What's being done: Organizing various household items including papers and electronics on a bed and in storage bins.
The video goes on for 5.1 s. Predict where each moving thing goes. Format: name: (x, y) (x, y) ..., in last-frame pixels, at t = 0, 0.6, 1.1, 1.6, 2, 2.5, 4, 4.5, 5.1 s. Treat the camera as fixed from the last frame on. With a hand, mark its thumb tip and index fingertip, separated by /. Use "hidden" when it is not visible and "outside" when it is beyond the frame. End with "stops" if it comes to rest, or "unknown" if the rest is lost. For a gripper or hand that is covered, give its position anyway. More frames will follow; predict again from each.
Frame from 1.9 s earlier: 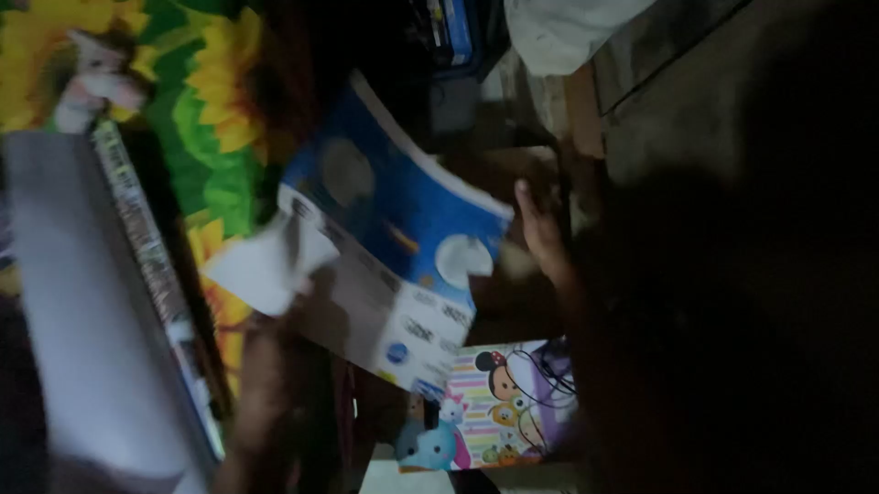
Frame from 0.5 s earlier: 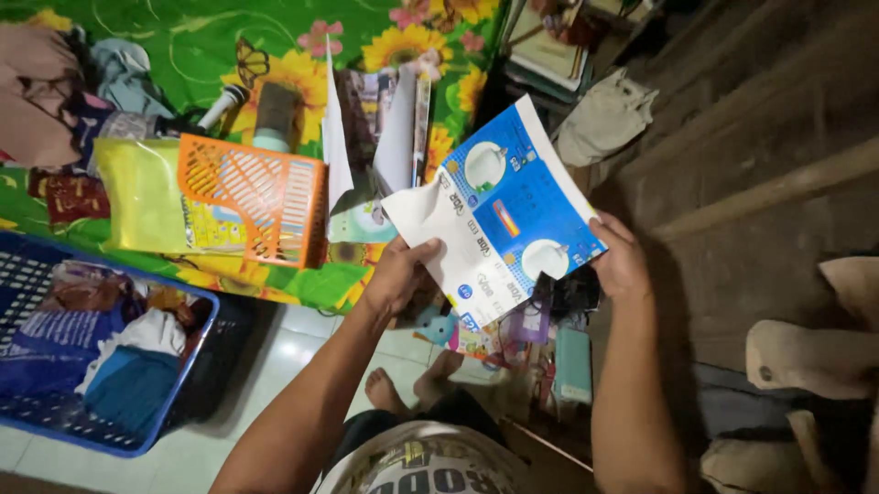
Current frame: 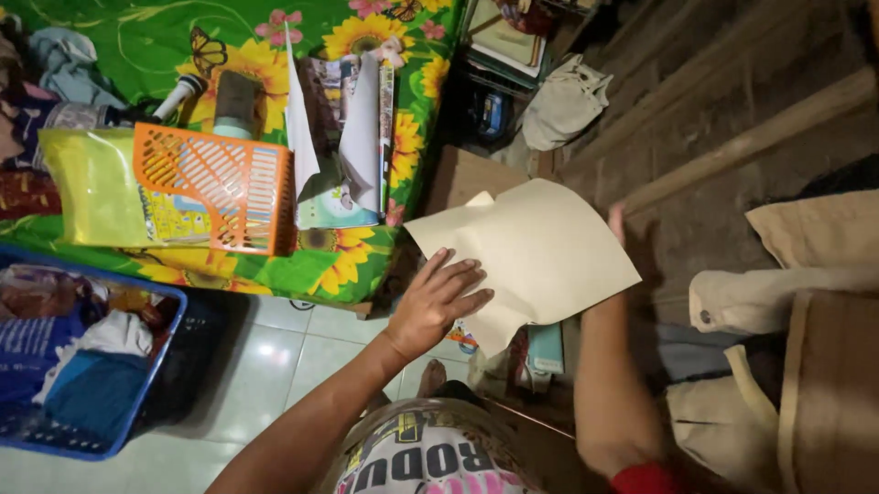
flattened carton sheet, blue printed with plain beige back: (529, 258) (515, 224) (477, 238) (432, 174) (352, 159) (357, 165) (337, 175) (341, 161) (332, 183)
left hand: (466, 304)/(489, 290) (424, 277)/(414, 267) (442, 228)/(429, 208) (328, 169)/(304, 154) (313, 175)/(290, 144) (338, 166)/(329, 144) (340, 176)/(314, 156) (347, 170)/(326, 148) (412, 241)/(403, 217)
right hand: (615, 205)/(569, 201) (574, 226)/(564, 205) (530, 230)/(527, 210) (459, 160)/(470, 138) (379, 137)/(395, 115) (384, 142)/(409, 123) (358, 162)/(381, 162) (397, 150)/(420, 154) (495, 282)/(490, 292)

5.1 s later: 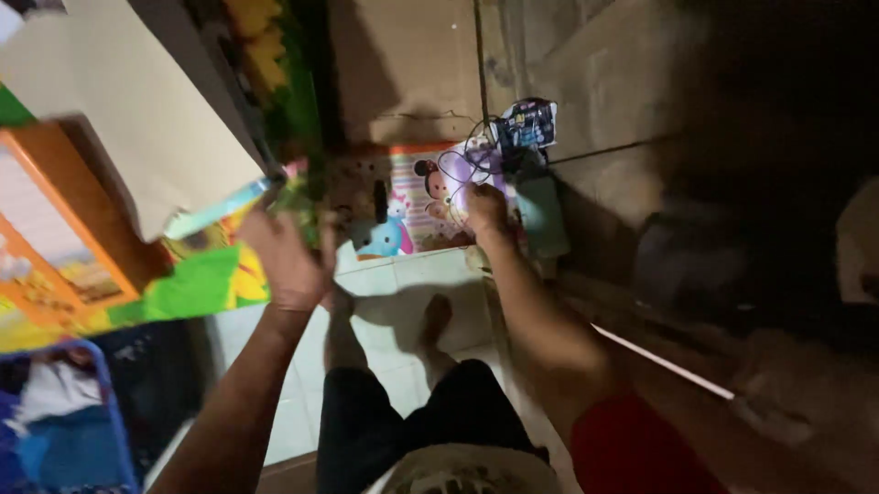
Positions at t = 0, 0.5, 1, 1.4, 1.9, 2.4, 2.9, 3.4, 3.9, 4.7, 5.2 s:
small purple box with white label: (479, 174) (479, 174) (479, 174) (482, 184) (540, 105) (526, 82) (519, 72) (516, 60) (518, 75) stops
black audio cable with metal plug: (475, 151) (475, 151) (475, 151) (489, 146) (541, 98) (543, 64) (537, 41) (532, 34) (541, 29) (479, 323) (458, 479)
left hand: (327, 222)/(295, 192) (340, 203)/(331, 185) (345, 210)/(330, 187) (347, 206)/(331, 181) (350, 209)/(335, 183) (355, 208)/(339, 183) (350, 210)/(334, 184) (349, 208)/(335, 182) (349, 204)/(335, 175) (433, 358)/(436, 308) outside/(358, 469)
right hand: (468, 182)/(466, 197) (481, 201)/(500, 177) (462, 180)/(503, 141) (472, 180)/(506, 148) (543, 104)/(545, 87) (510, 84)/(558, 43) (495, 68)/(541, 33) (519, 54)/(543, 36) (558, 42)/(562, 25) (525, 274)/(519, 255) (519, 396)/(505, 375)

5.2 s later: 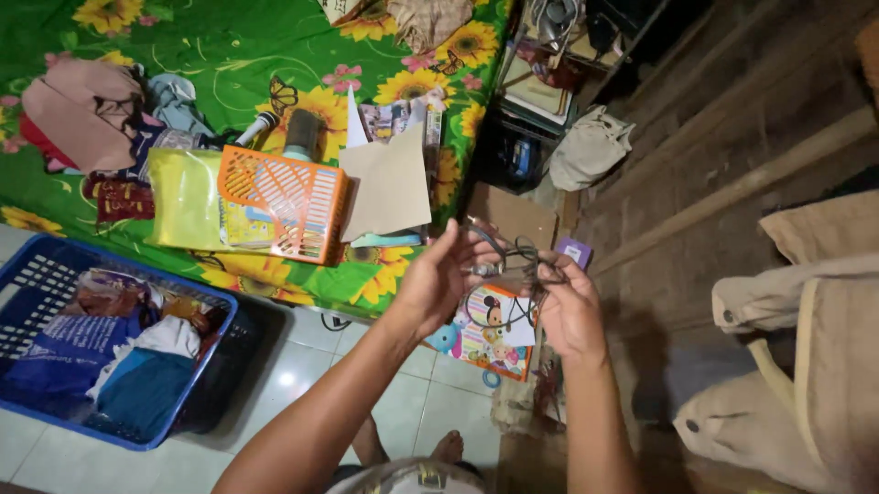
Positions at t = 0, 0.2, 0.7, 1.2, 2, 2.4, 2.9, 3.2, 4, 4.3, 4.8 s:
black audio cable with metal plug: (516, 268) (515, 274) (490, 293) (500, 262) (550, 259) (529, 263) (527, 257) (511, 242) (490, 285) (475, 288) (484, 307)
left hand: (453, 221)/(490, 231) (446, 226)/(483, 236) (476, 252)/(488, 257) (449, 247)/(479, 272) (481, 297)/(506, 255) (461, 244)/(475, 208) (464, 271)/(462, 277) (453, 226)/(494, 222) (458, 242)/(483, 229) (456, 240)/(479, 247) (481, 287)/(496, 276)
right hand: (546, 275)/(543, 258) (548, 271)/(545, 257) (519, 279)/(512, 263) (565, 256)/(529, 243) (624, 232)/(629, 227) (582, 248)/(594, 240) (579, 246)/(585, 229) (547, 264)/(547, 243) (512, 269)/(503, 266) (484, 290)/(486, 274) (501, 275)/(493, 270)

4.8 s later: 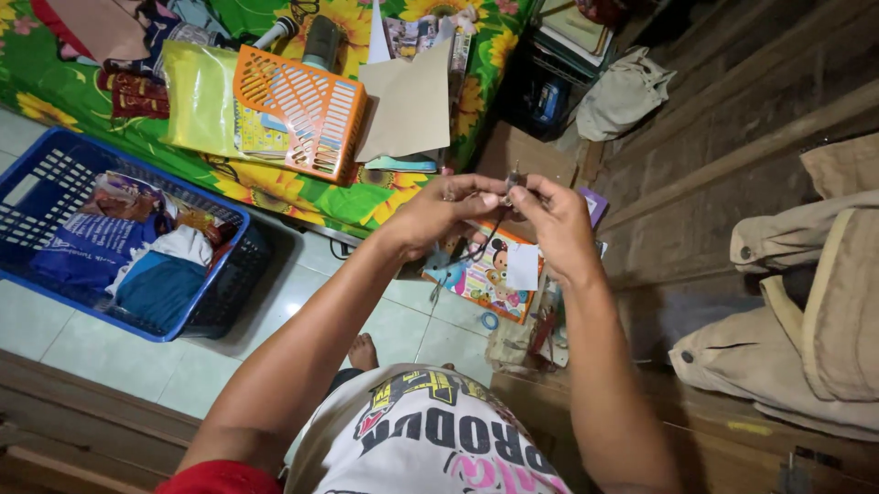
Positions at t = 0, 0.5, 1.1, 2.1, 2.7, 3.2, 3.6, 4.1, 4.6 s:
black audio cable with metal plug: (494, 222) (497, 225) (493, 220) (492, 203) (489, 219) (483, 213) (468, 281) (463, 238) (432, 230)
left hand: (494, 198)/(510, 192) (495, 193)/(508, 196) (496, 192)/(502, 197) (481, 179)/(491, 178) (488, 189)/(501, 183) (488, 200)/(493, 214) (485, 252)/(488, 263) (461, 229)/(466, 234) (436, 221)/(434, 225)
right hand: (515, 192)/(507, 187) (521, 184)/(510, 188) (521, 182)/(509, 186) (521, 178)/(513, 180) (535, 164)/(527, 168) (516, 175)/(509, 175) (546, 154)/(540, 154) (493, 220)/(487, 218) (441, 207)/(442, 205)

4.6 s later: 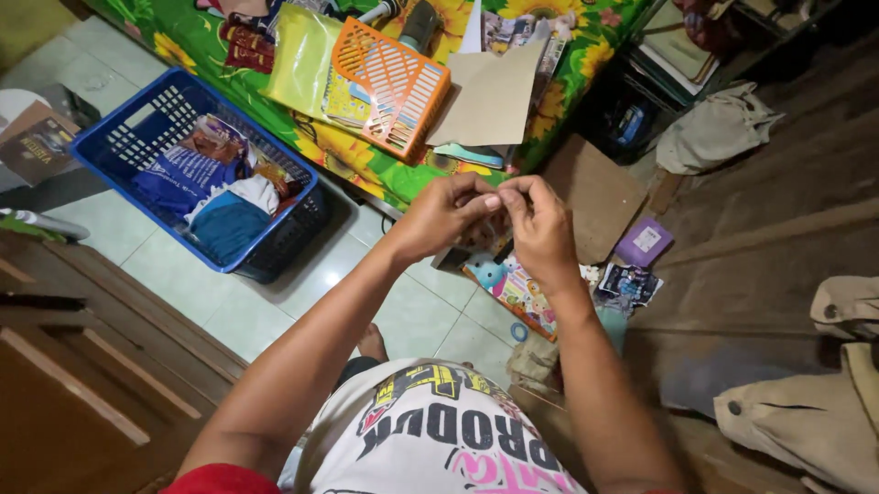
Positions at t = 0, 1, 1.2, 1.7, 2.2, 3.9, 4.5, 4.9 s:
black audio cable with metal plug: (492, 209) (470, 191) (478, 196) (486, 202) (471, 209) (395, 152) (360, 187) (465, 202)
left hand: (498, 200)/(494, 206) (468, 205)/(464, 191) (475, 203)/(464, 190) (485, 208)/(474, 198) (467, 186)/(467, 202) outside/(132, 15) (159, 93)/(189, 99) (361, 167)/(351, 154)
right hand: (506, 188)/(507, 186) (485, 166)/(490, 188) (523, 164)/(510, 198) (531, 158)/(522, 199) (525, 169)/(517, 176) (475, 202)/(475, 224) (504, 210)/(497, 230) (527, 187)/(530, 216)

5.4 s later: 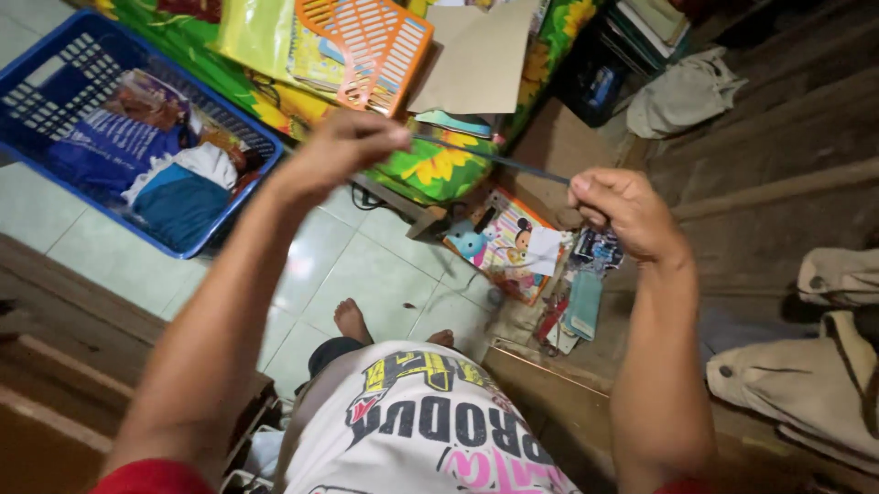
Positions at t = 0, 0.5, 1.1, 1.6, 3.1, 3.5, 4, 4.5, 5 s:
black audio cable with metal plug: (492, 156) (444, 162) (515, 208) (500, 175) (536, 208) (516, 181) (514, 198) (519, 194) (513, 190)
left hand: (403, 141)/(407, 151) (334, 141)/(338, 148) (502, 206)/(503, 213) (429, 161)/(427, 167) (517, 187)/(511, 207) (481, 168)/(474, 190) (504, 192)/(498, 200) (511, 189)/(501, 203) (513, 195)/(515, 197)
right hand: (577, 186)/(570, 206) (561, 197)/(548, 209) (527, 211)/(523, 214) (578, 196)/(570, 207) (533, 186)/(527, 202) (552, 190)/(549, 211) (529, 181)/(524, 192) (541, 179)/(535, 185) (556, 178)/(544, 180)

